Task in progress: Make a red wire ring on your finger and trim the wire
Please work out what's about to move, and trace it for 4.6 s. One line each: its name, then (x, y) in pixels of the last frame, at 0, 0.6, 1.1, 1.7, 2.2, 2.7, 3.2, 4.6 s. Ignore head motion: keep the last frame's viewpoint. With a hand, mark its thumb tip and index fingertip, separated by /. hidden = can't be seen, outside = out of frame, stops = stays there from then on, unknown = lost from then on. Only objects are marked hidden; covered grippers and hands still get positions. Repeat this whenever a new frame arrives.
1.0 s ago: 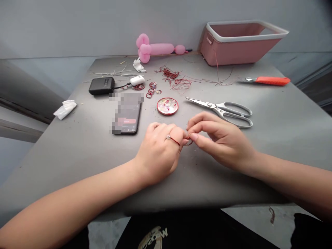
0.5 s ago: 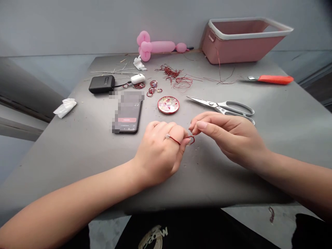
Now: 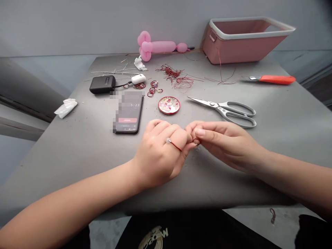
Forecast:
small red wire ring with loose end: (196, 141) (193, 139) (192, 138) (191, 143) (198, 144) (190, 135) (188, 139) (188, 135)
left hand: (193, 144)/(187, 148) (189, 141)/(185, 145) (185, 137)/(182, 142) (185, 140)/(181, 145) (188, 142)/(188, 147) (182, 135)/(180, 142) (187, 139)/(181, 143) (182, 134)/(179, 140)
right hand: (192, 134)/(196, 146) (190, 143)/(190, 145) (195, 142)/(191, 143) (195, 141)/(193, 147) (195, 131)/(201, 147) (195, 135)/(189, 130) (189, 137)/(188, 142) (193, 132)/(195, 119)

